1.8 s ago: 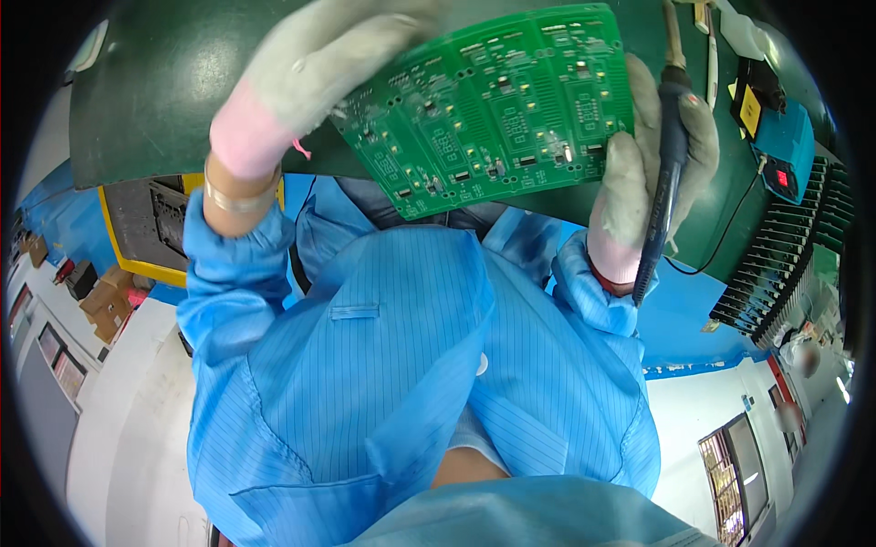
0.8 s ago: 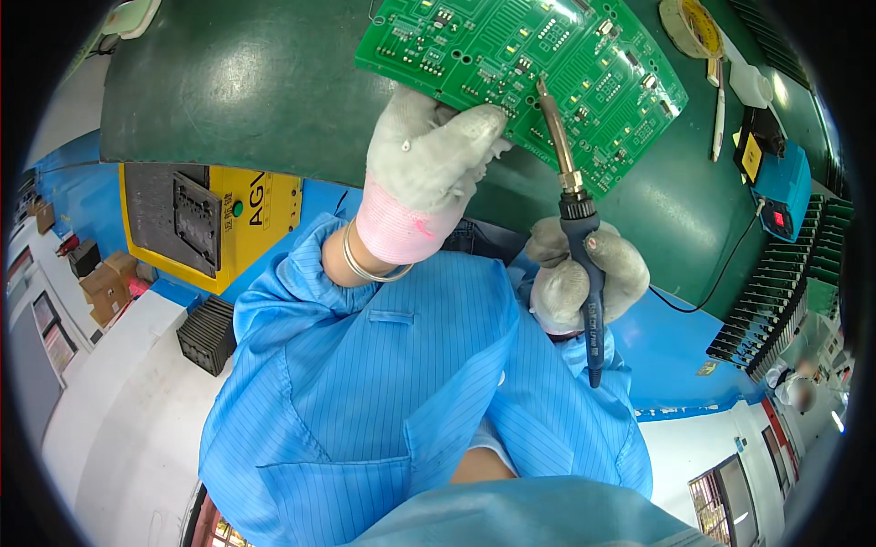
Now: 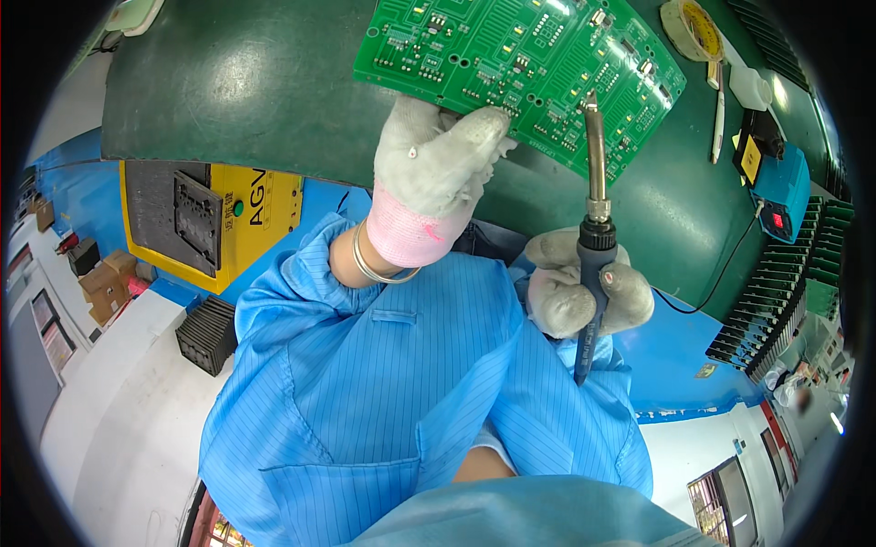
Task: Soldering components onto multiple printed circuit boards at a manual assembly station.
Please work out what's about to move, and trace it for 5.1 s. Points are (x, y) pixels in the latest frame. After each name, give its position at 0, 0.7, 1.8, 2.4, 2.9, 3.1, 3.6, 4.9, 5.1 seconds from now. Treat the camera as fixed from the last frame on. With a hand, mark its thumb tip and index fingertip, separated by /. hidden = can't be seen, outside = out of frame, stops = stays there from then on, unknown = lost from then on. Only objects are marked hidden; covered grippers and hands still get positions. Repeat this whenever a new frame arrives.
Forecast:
green printed circuit board panel: (527, 66) (529, 67) (456, 181) (515, 88) (341, 181) (386, 212) (396, 227) (393, 216) (392, 218)
soldering iron with dark blue handle: (597, 243) (542, 208) (605, 160) (701, 174) (631, 197) (670, 247) (675, 258) (578, 343) (582, 335)
left hand: (490, 119)/(491, 64) (514, 136)/(496, 80) (389, 149)/(447, 62) (208, 206)/(201, 197) (226, 173)/(264, 114) (244, 200)/(300, 118) (269, 248)/(298, 131) (269, 203)/(278, 165) (264, 205)/(274, 163)
right hand: (534, 303)/(596, 261) (511, 287)/(549, 219) (563, 167)/(619, 129) (670, 170)/(718, 145) (542, 239)/(659, 117) (591, 305)/(706, 182) (606, 302)/(713, 199) (597, 444)/(607, 364) (604, 425)/(607, 342)

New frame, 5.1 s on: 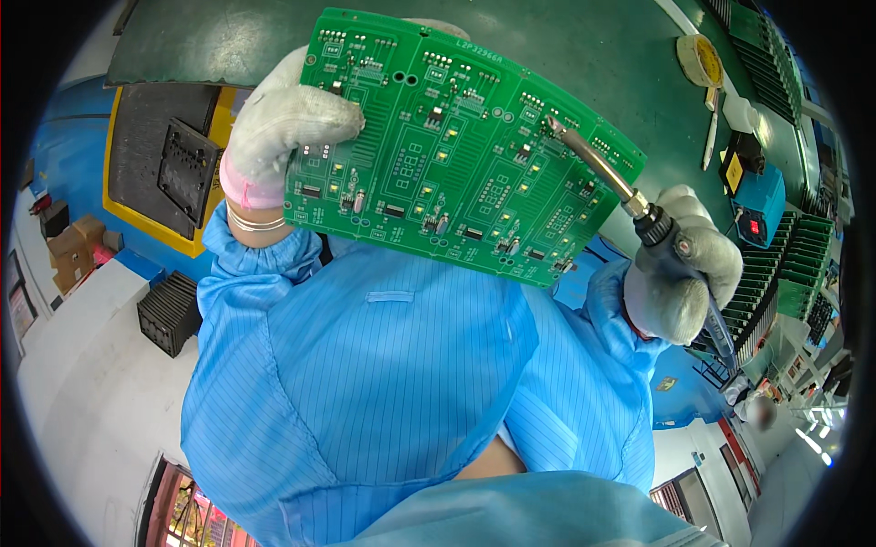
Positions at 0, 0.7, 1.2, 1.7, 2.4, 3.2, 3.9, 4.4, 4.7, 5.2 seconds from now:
green printed circuit board panel: (458, 150) (461, 151) (467, 145) (490, 115) (520, 139) (509, 149) (504, 136) (523, 139) (532, 129) (544, 118)
soldering iron with dark blue handle: (662, 237) (656, 235) (723, 225) (760, 208) (771, 215) (695, 216) (751, 213) (730, 174) (711, 167) (711, 176)
left hand: (328, 109)/(347, 75) (325, 99)/(353, 61) (333, 85)/(369, 48) (406, 71)/(455, 48) (418, 100)/(468, 58) (387, 114)/(403, 76) (420, 100)/(456, 47) (449, 125)/(487, 33) (455, 126)/(476, 25) (439, 122)/(476, 50)
right hand: (684, 316)/(682, 240) (674, 317)/(667, 249) (755, 295)/(753, 228) (766, 187)/(771, 185) (776, 252)/(781, 216) (714, 274)/(721, 211) (753, 197)/(763, 195) (725, 195)/(738, 156) (683, 193)/(725, 142) (675, 184)/(728, 152)

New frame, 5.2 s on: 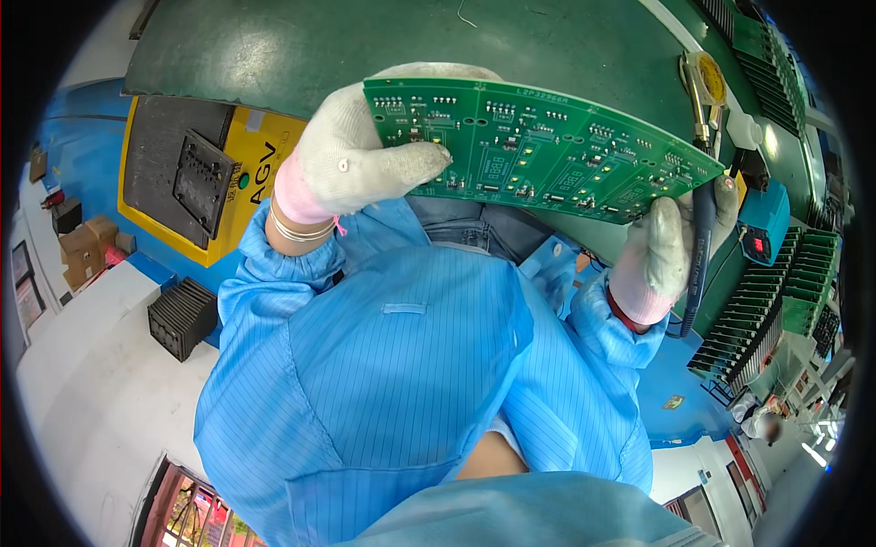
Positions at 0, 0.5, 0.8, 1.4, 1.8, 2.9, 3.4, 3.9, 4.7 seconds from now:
green printed circuit board panel: (541, 150) (536, 147) (567, 127) (555, 130) (553, 130) (553, 130) (553, 130) (553, 130) (570, 112)
soldering iron with dark blue handle: (704, 202) (700, 201) (667, 198) (659, 188) (675, 167) (626, 162) (623, 158) (675, 191) (686, 182)
thin bent solder wire: (460, 10) (460, 10) (460, 10) (477, 25) hidden hidden hidden (472, 2) outside
left hand: (439, 160)/(474, 87) (436, 158)/(466, 89) (437, 41)/outside (470, 23)/(472, 17) (467, 23)/(475, 15) (560, 90)/(618, 66) (563, 74)/(616, 49) (487, 50)/(503, 9) (504, 83)/(477, 16)
right hand: (666, 213)/(722, 177) (666, 209)/(718, 170) (640, 183)/(676, 171) (625, 175)/(669, 169) (645, 166)/(684, 162) (643, 173)/(636, 158) (640, 169)/(632, 156) (659, 195)/(687, 183) (651, 172)/(705, 166)

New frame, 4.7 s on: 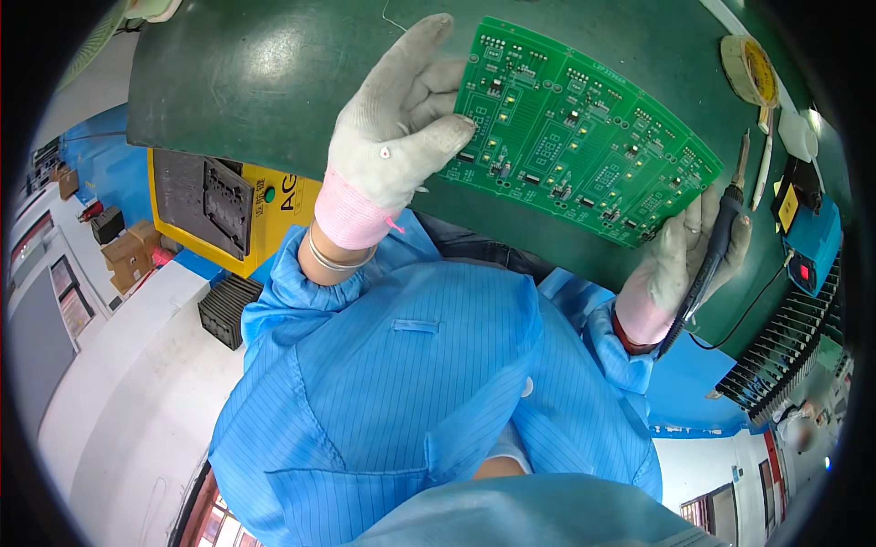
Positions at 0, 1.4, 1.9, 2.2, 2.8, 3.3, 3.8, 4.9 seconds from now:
green printed circuit board panel: (578, 137) (556, 177) (559, 170) (555, 172) (553, 178) (585, 147) (639, 207) (563, 149)
soldering iron with dark blue handle: (721, 232) (729, 265) (733, 255) (737, 260) (738, 274) (735, 258) (753, 277) (677, 206)
left hand: (469, 133)/(435, 32) (424, 170)/(455, 185) (451, 146)/(456, 142) (451, 138)/(443, 149) (438, 135)/(436, 131) (431, 171)/(446, 50) (549, 176)/(631, 178) (583, 139)/(587, 140)
right hand: (678, 218)/(749, 209) (673, 250)/(760, 250) (673, 245)/(760, 248) (708, 284)/(777, 238) (678, 286)/(759, 272) (664, 249)/(761, 240) (684, 273)/(778, 262) (693, 241)/(688, 204)

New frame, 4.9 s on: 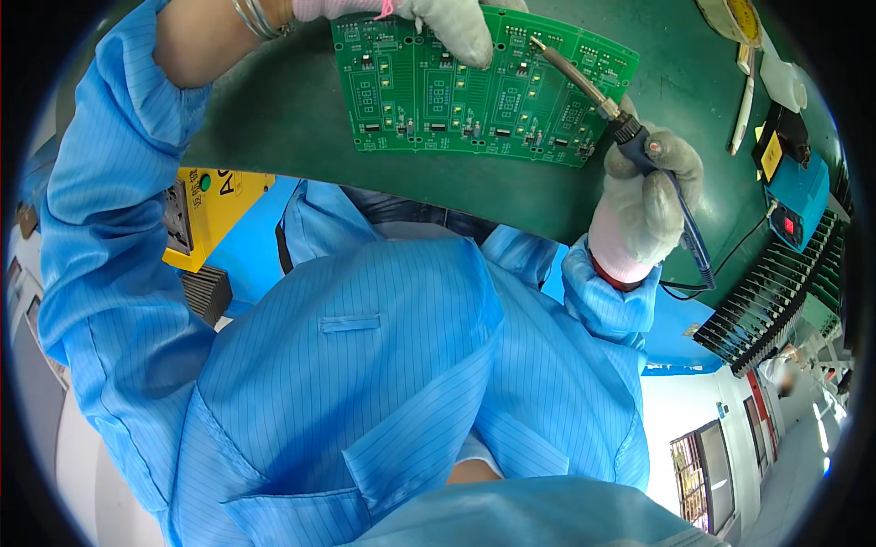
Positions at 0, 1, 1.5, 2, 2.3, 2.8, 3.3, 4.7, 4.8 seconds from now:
green printed circuit board panel: (482, 85) (478, 87) (479, 88) (479, 89) (477, 89) (479, 83) (499, 166) (465, 176) (466, 167)
soldering iron with dark blue handle: (639, 146) (637, 145) (652, 153) (635, 154) (633, 151) (718, 180) (650, 211) (642, 255) (651, 259)
left hand: (491, 64)/(508, 69) (491, 70)/(503, 54) (505, 82)/(505, 70) (499, 76)/(493, 59) (491, 83)/(499, 62) (502, 41)/(498, 39) (421, 172)/(484, 157) (358, 188)/(421, 177) (355, 191)/(422, 180)
right hand: (664, 191)/(654, 144) (667, 177)/(652, 130) (695, 191)/(675, 142) (657, 184)/(650, 140) (657, 180)/(650, 137) (748, 227)/(740, 177) (576, 223)/(673, 193) (520, 270)/(662, 246) (518, 256)/(668, 257)

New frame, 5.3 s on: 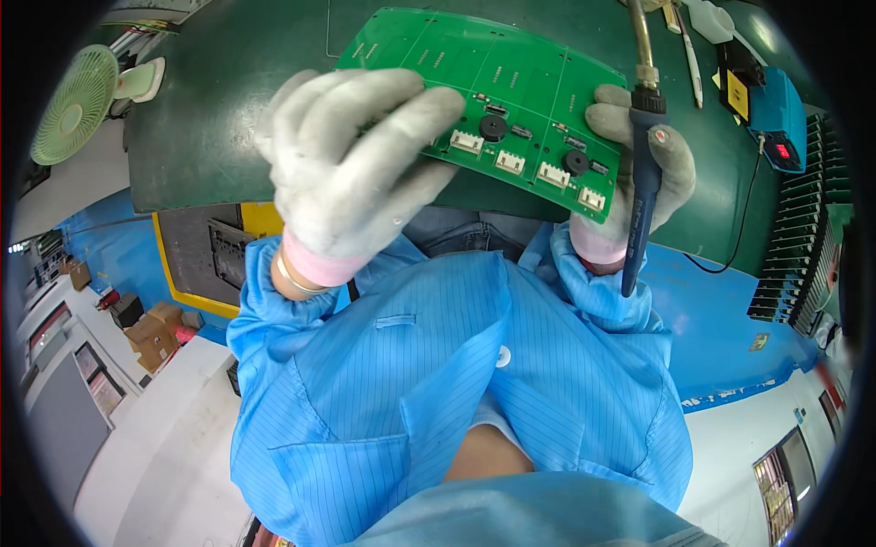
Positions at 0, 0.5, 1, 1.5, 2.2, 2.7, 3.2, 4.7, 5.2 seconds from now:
green printed circuit board panel: (486, 103) (484, 104) (492, 92) (487, 114) (469, 118) (469, 116) (466, 115) (491, 97) (483, 103)
soldering iron with dark blue handle: (646, 139) (638, 144) (673, 148) (673, 142) (667, 123) (661, 120) (664, 121) (709, 129) (691, 131)
left hand: (421, 150)/(441, 98) (413, 144)/(449, 106) (393, 132)/(252, 51) (362, 135)/(342, 80) (378, 148)/(364, 125) (380, 159)/(361, 107) (371, 153)/(357, 113) (378, 133)/(352, 91) (371, 130)/(348, 98)
right hand: (565, 167)/(667, 126) (552, 141)/(627, 117) (587, 140)/(683, 123) (602, 160)/(687, 123) (611, 167)/(685, 114) (621, 149)/(683, 98) (605, 155)/(686, 108) (619, 155)/(721, 119) (616, 169)/(708, 110)

